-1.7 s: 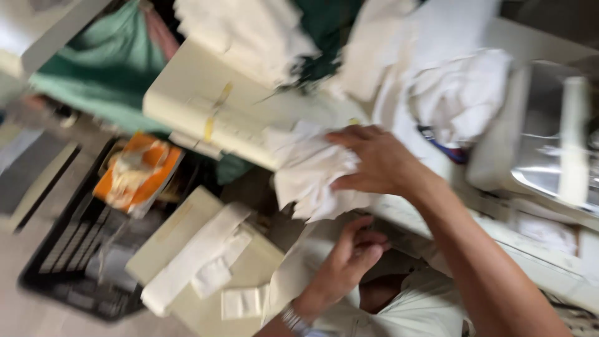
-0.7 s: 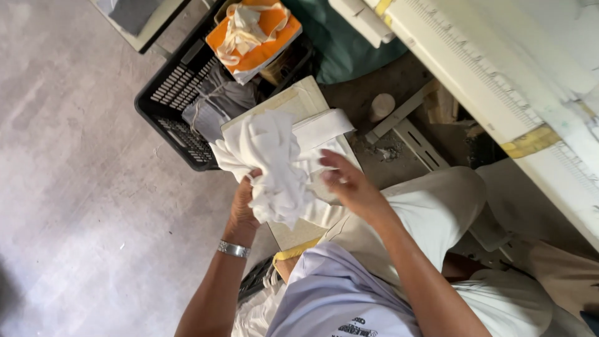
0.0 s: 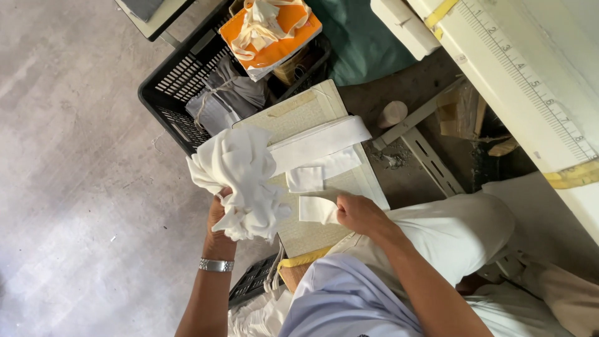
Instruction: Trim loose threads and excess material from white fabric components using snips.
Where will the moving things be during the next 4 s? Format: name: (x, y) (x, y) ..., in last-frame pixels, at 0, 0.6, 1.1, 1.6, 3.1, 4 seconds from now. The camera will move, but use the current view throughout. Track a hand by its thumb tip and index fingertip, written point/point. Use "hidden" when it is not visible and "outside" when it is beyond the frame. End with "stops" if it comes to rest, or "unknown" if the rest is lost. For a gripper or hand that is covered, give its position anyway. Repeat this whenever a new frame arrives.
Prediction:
bundle of white fabric pieces: (239, 183) (208, 177) (217, 174) (275, 180) hidden hidden
short white fabric strip: (319, 210) (294, 138) (314, 140) (309, 135) stops
left hand: (236, 172)/(245, 173) (212, 196)/(212, 189) (223, 183)/(226, 179) (280, 190)/(286, 174) outside unknown
right hand: (341, 214)/(346, 215) (307, 141)/(301, 133) (320, 127)/(314, 117) (389, 178)/(387, 164) outside outside

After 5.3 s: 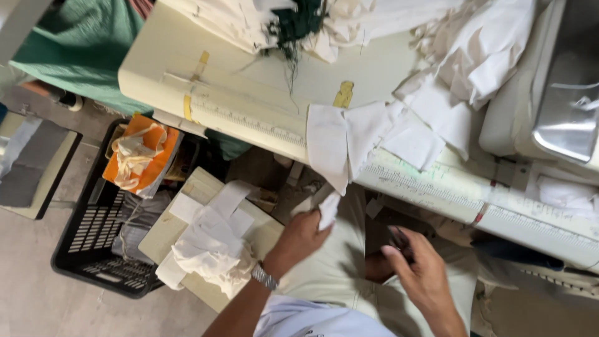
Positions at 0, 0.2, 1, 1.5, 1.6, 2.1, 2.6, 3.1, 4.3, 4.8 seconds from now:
black thread snips: (399, 238) (365, 238) (350, 264) (367, 253) (371, 241) (356, 247) (377, 211) (412, 217) (407, 218) (424, 211)
short chain of white fabric pieces: (370, 139) (364, 146) (366, 152) (367, 150) (365, 152) (377, 158) (385, 157) (394, 169) (397, 206) (398, 204)
left hand: (334, 224)/(323, 230) (353, 264)/(339, 264) (337, 273)/(336, 258) (331, 255)/(342, 246) (324, 259)/(339, 249) (339, 250)/(345, 217) (339, 258)/(347, 248) (362, 233)/(372, 220) (373, 259)/(374, 202) (371, 249)/(376, 245)
right hand: (388, 249)/(393, 227) (350, 248)/(355, 237) (348, 271)/(351, 261) (368, 264)/(371, 267) (373, 251)/(384, 252) (355, 251)/(360, 247) (375, 218)/(390, 223) (416, 228)/(418, 230) (403, 226)/(410, 218) (419, 218)/(434, 221)

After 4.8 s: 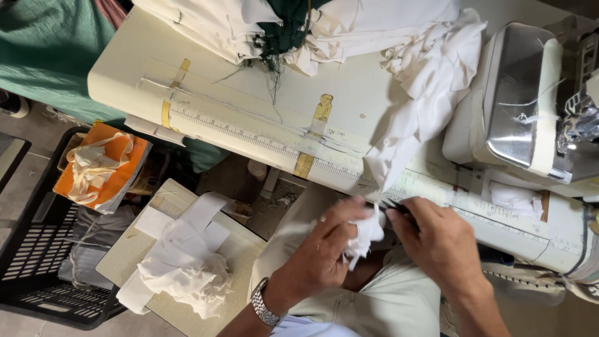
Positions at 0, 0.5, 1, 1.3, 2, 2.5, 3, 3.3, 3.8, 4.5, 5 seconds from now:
black thread snips: (397, 207) (415, 220) (393, 225) (433, 204) (390, 207) (395, 234) (410, 224) (424, 226) (401, 230) (402, 220) (404, 210)
short chain of white fabric pieces: (374, 201) (385, 190) (366, 224) (309, 157) (274, 99) stops
long chain of white fabric pieces: (438, 58) (438, 58) (438, 58) (438, 58) (438, 58) (438, 82) (427, 90) (425, 95) (424, 98) (415, 97) (419, 89)
bunch of white fabric pieces: hidden hidden hidden hidden hidden hidden hidden hidden (373, 230) (368, 247) (370, 236)
left hand: (350, 245)/(355, 241) (358, 233)/(376, 210) (339, 259)/(357, 234) (334, 100)/(325, 89) (372, 254)/(372, 248) (378, 222)/(398, 215) (357, 249)/(375, 219) (368, 232)/(393, 215) (361, 238)/(380, 188) (356, 252)/(373, 235) (351, 254)/(365, 239)
right hand: (393, 214)/(407, 217) (417, 233)/(418, 232) (395, 233)/(399, 236) (423, 210)/(433, 212) (397, 218)/(398, 207) (397, 241)/(395, 242) (399, 231)/(411, 221) (425, 238)/(426, 235) (390, 235)/(402, 226) (391, 225)/(404, 216) (394, 219)/(408, 214)

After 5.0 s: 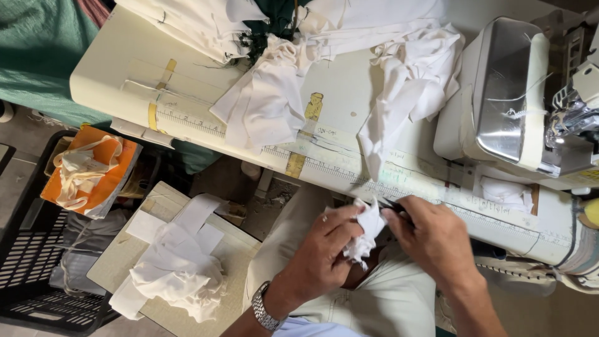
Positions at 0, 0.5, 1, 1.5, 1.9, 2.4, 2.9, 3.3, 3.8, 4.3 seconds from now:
black thread snips: (396, 207) (393, 225) (393, 224) (393, 213) (392, 227) (392, 218) (404, 209) (374, 224) (366, 217) (409, 199)
long chain of white fabric pieces: (412, 86) (412, 96) (415, 94) (414, 94) (413, 98) (415, 93) (411, 104) (407, 101) (411, 100) (415, 80)
bunch of white fabric pieces: (363, 234) (373, 226) (362, 237) (364, 243) (371, 230) (362, 234) (347, 248) (343, 263) (345, 266) (307, 57)
left hand: (344, 253)/(358, 238) (378, 235)/(384, 204) (354, 248)/(368, 201) (356, 256)/(373, 236) (373, 243)/(387, 215) (353, 244)/(370, 203) (334, 256)/(360, 240) (330, 266)/(354, 252) (330, 272)/(357, 258) (321, 60)/outside
right hand: (386, 217)/(401, 211) (394, 234)/(396, 230) (384, 230)/(395, 224) (387, 218)/(399, 216) (393, 235)/(396, 234) (384, 225)/(395, 217) (396, 218)/(411, 215) (373, 227)/(385, 230) (371, 221)/(386, 233) (402, 205)/(412, 204)

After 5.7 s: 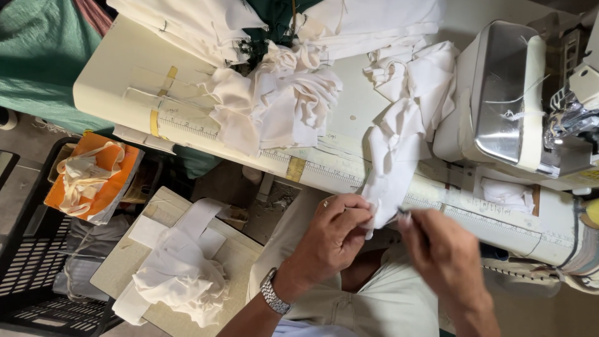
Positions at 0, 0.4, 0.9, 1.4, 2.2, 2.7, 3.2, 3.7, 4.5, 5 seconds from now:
black thread snips: (402, 213) (398, 217) (410, 228) (408, 216) (398, 216) (415, 215) (384, 233) (410, 190) (364, 231) (379, 218)
long chain of white fabric pieces: (410, 112) (419, 101) (414, 102) (413, 107) (404, 119) (404, 129) (403, 133) (394, 141) (399, 107) (404, 103)
bunch of white fabric pieces: hidden (371, 240) (371, 230) (369, 234) (369, 244) (367, 236) (370, 233) (352, 248) (341, 249) (344, 250)
left hand: (364, 232)/(369, 220) (368, 249)/(367, 233) (370, 236)/(380, 218) (361, 248)/(376, 234) (361, 251)/(377, 227) (356, 244)/(372, 217) (373, 237)/(384, 211) (336, 255)/(360, 228) (337, 255)/(347, 210) (333, 264)/(359, 235)
right hand: (406, 224)/(407, 222) (392, 225)/(402, 215) (402, 234)/(414, 228) (398, 224)/(414, 224) (391, 223)/(402, 220) (412, 221)/(419, 227) (379, 238)/(391, 239) (401, 196)/(408, 184) (365, 237)/(367, 232) (378, 226)/(389, 219)

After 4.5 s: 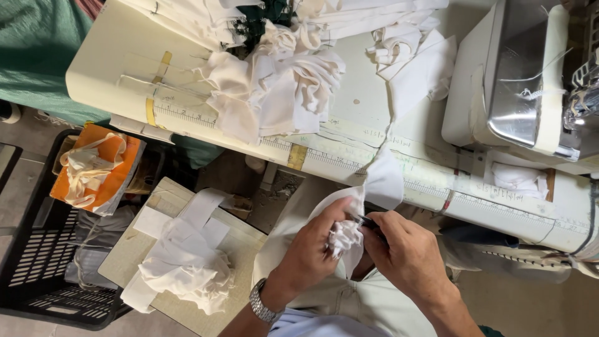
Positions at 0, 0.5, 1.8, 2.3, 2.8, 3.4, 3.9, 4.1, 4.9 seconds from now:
black thread snips: (368, 222) (385, 207) (429, 189) (457, 208) (363, 204) (369, 222) (388, 105) (395, 126) (361, 204)
long chain of white fabric pieces: (407, 89) (413, 84) (412, 86) (419, 95) (385, 137) (382, 144) (383, 154) (374, 134) (391, 137)
bunch of white fabric pieces: (345, 239) (348, 239) (289, 74) (279, 84) stops
left hand: (340, 246)/(351, 200) (336, 256)/(363, 226) (302, 48)/outside (382, 167)/(401, 159) (331, 236)/(328, 237) (369, 219)/(381, 213) (331, 242)/(346, 241) (313, 220)/(324, 217) (334, 215)/(346, 174)
right hand: (370, 228)/(372, 223) (384, 216)/(395, 209) (417, 195)/(432, 204) (449, 222)/(449, 208) (369, 219)/(381, 216) (374, 231)/(376, 231) (387, 113)/(399, 123) (393, 132)/(402, 119) (362, 214)/(368, 205)

